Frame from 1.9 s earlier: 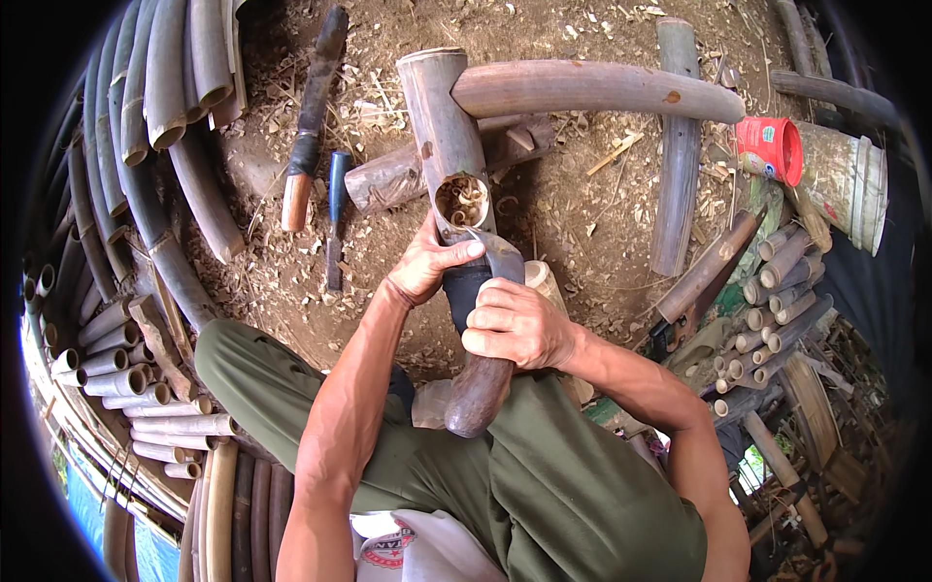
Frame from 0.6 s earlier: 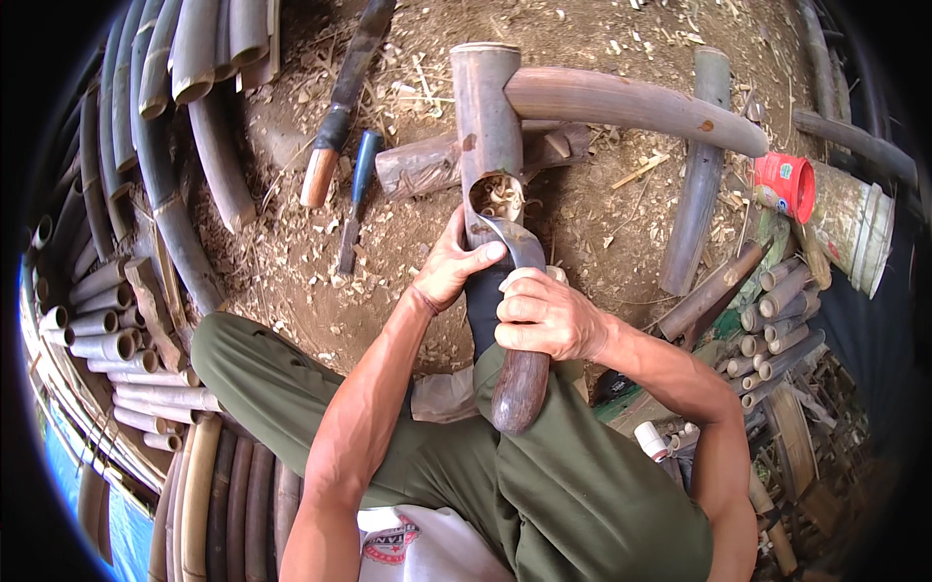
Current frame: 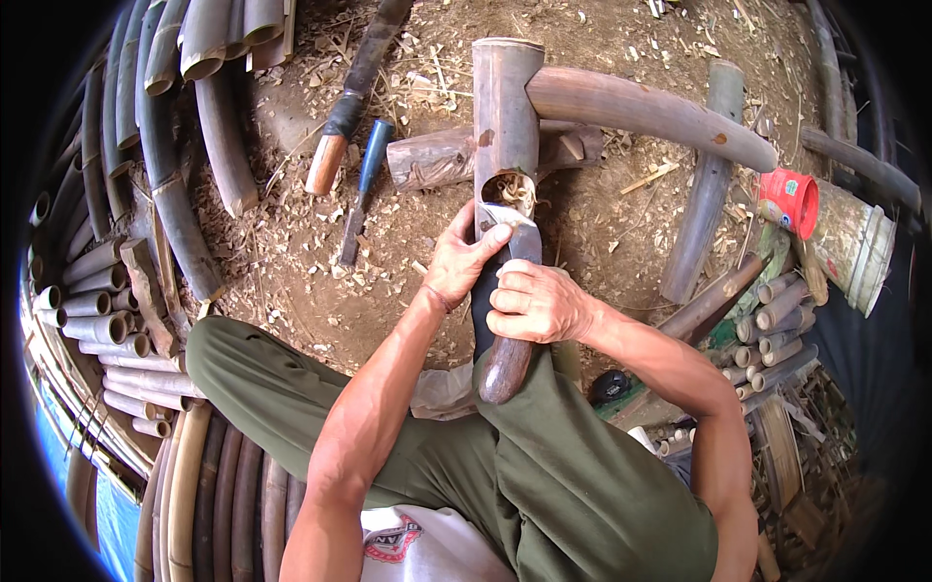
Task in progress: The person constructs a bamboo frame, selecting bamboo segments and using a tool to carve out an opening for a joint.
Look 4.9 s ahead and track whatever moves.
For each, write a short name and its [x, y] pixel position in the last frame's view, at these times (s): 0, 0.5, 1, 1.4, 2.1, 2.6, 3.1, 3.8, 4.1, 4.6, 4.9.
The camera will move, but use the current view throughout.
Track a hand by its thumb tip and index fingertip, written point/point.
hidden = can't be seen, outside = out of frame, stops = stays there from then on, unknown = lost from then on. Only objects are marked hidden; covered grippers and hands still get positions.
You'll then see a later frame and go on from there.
curved carving knife with dark wooden handle: [517, 303] [593, 229] [604, 175] [573, 146] [515, 305] [536, 284] [623, 202] [635, 201] [587, 291] [542, 309] [548, 288]
left hand: [510, 229]/[501, 203] [517, 239]/[485, 194] [526, 194]/[491, 212] [516, 198]/[496, 209] [507, 233]/[501, 202] [512, 234]/[499, 199] [534, 237]/[496, 195] [533, 236]/[502, 194] [521, 245]/[501, 195] [534, 236]/[508, 199] [539, 225]/[486, 200]
right hand: [510, 331]/[502, 320] [572, 219]/[577, 211] [586, 153]/[597, 148] [544, 123]/[550, 128] [511, 336]/[505, 323] [511, 302]/[515, 292] [605, 192]/[623, 176] [642, 175]/[640, 179] [547, 302]/[561, 295] [526, 340]/[526, 326] [534, 315]/[537, 306]

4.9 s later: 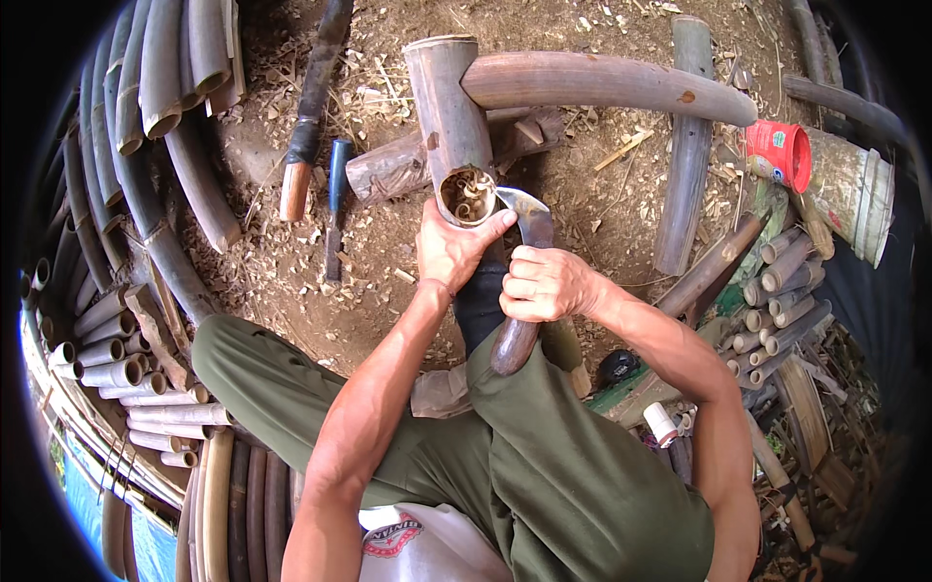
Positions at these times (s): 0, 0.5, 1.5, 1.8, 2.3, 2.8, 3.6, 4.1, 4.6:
curved carving knife with dark wooden handle: [527, 279] [531, 276] [490, 278] [495, 278] [404, 223] [471, 177] [551, 267] [538, 255] [485, 275]
left hand: [510, 217]/[458, 198] [528, 343]/[496, 268] [489, 350]/[469, 322] [513, 335]/[487, 311] [349, 243]/[342, 224] [441, 177]/[413, 190] [567, 365]/[549, 268] [515, 232]/[547, 228] [482, 246]/[474, 292]
right hand: [517, 308]/[518, 298] [578, 283]/[603, 225] [476, 262]/[473, 284] [487, 248]/[486, 275] [437, 198]/[395, 208] [493, 187]/[456, 197] [529, 302]/[539, 236] [562, 265]/[556, 237] [491, 301]/[488, 252]

